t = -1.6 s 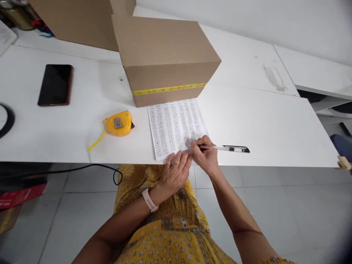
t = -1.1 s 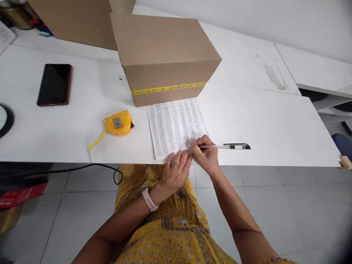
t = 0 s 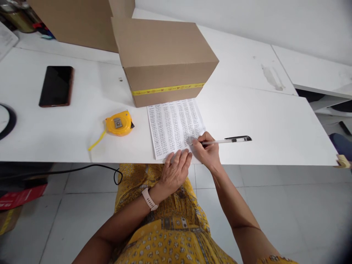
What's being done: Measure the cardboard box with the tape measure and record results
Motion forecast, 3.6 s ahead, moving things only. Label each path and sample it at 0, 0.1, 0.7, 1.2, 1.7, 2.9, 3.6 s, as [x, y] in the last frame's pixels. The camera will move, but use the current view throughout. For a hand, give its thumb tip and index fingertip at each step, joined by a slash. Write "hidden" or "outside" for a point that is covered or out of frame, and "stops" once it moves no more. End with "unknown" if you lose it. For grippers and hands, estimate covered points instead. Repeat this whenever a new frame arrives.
black and white pen: [224, 141] [223, 143] [222, 143] [223, 142] [223, 142] [239, 142] [226, 137]
yellow tape measure: [119, 123] [119, 123] [119, 123] [119, 123] [119, 123] [119, 123] [134, 135]
left hand: [187, 165]/[191, 154] [187, 165]/[191, 154] [187, 165]/[191, 154] [187, 164]/[191, 154] [187, 165]/[192, 154] [187, 168]/[193, 156] [147, 141]/[137, 129]
right hand: [193, 141]/[200, 147] [193, 140]/[200, 147] [192, 141]/[199, 146] [193, 141]/[200, 146] [193, 141]/[201, 146] [220, 128]/[221, 128] [245, 129]/[238, 120]

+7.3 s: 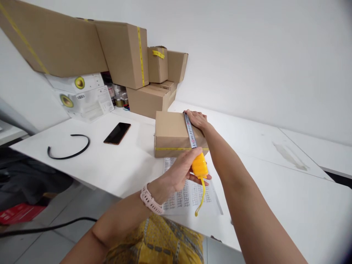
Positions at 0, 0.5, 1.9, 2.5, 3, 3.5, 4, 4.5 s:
black and white pen: [239, 209] [239, 209] [239, 209] [239, 209] [239, 209] [239, 209] [239, 209] [238, 199]
yellow tape measure: [199, 165] [155, 156] [197, 200] [198, 201] [182, 209] [186, 226] [183, 243] [157, 182]
small cardboard box with yellow tape: [179, 135] [184, 136] [196, 129] [195, 130] [190, 146] stops
left hand: [205, 147]/[205, 159] [160, 148]/[156, 146] [210, 194]/[200, 191] [205, 199]/[201, 189] [189, 219]/[187, 197] [192, 240]/[192, 208] outside/[185, 207] [161, 190]/[163, 169]
right hand: [187, 109]/[185, 116] [224, 124]/[212, 125] [213, 114]/[202, 107] [214, 113]/[205, 107] [205, 142]/[205, 133] [277, 145]/[247, 132] [217, 231]/[212, 240] [233, 193]/[238, 192]

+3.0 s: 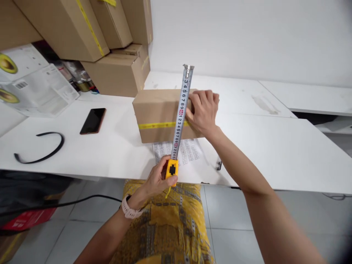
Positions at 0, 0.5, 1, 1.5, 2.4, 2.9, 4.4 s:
black and white pen: [219, 162] [219, 162] [219, 162] [220, 152] [209, 163] [219, 157] [217, 158]
yellow tape measure: [172, 172] [177, 182] [175, 195] [146, 157] [143, 154] stops
left hand: [178, 177]/[175, 162] [183, 191]/[181, 169] [184, 211]/[173, 169] [152, 163]/[149, 144] [194, 186]/[196, 172] [193, 183]/[197, 172] [194, 181]/[196, 172]
right hand: [182, 106]/[183, 99] [242, 84]/[217, 81] [201, 178]/[198, 185] [216, 149]/[221, 146] [192, 155]/[193, 156] [192, 157]/[199, 162] [193, 156]/[200, 163]

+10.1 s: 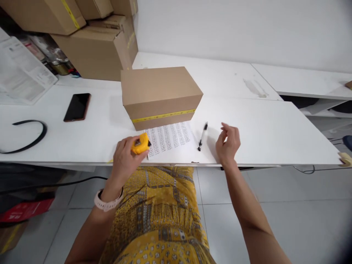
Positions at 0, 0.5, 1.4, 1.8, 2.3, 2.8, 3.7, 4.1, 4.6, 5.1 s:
yellow tape measure: [140, 144] [157, 158] [103, 81] [103, 82] [158, 152] [186, 134] [121, 121] [119, 100] [171, 144] [176, 150]
small cardboard box with yellow tape: [160, 98] [160, 98] [160, 98] [160, 98] [160, 98] [160, 98] [158, 95] [163, 83] [160, 78] [160, 78]
left hand: [147, 150]/[143, 138] [160, 168]/[156, 148] [102, 71]/[104, 74] [100, 69]/[106, 75] [160, 150]/[159, 133] [192, 112]/[189, 121] [125, 114]/[119, 107] [133, 94]/[123, 87] [183, 143]/[173, 134] [185, 151]/[178, 139]
right hand: [221, 133]/[215, 125] [188, 148]/[187, 151] [185, 75]/[188, 79] [183, 74]/[185, 83] [176, 54]/[177, 65] [159, 63]/[163, 72] [190, 81]/[188, 77] [188, 46]/[182, 55] [184, 51]/[169, 36] [178, 51]/[166, 46]

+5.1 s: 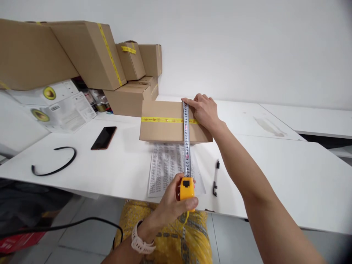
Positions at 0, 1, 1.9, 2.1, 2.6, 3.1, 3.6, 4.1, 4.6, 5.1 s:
black and white pen: [216, 177] [216, 177] [216, 177] [216, 177] [219, 177] [244, 204] [220, 182] [217, 180] stops
yellow tape measure: [187, 193] [158, 197] [169, 239] [173, 238] [158, 130] stops
small cardboard box with yellow tape: [176, 122] [173, 127] [171, 134] stops
left hand: [198, 199]/[191, 181] [165, 211]/[163, 182] outside/[176, 209] outside/[169, 202] [166, 140]/[158, 121] [191, 210]/[192, 189] [195, 211]/[193, 189] [194, 207]/[193, 190] stops
right hand: [192, 104]/[183, 100] [182, 115]/[187, 112] [237, 161]/[229, 155] [205, 201]/[198, 190] [215, 169]/[219, 161] [229, 184]/[228, 184] [190, 173]/[196, 178] [192, 173]/[199, 183] stops

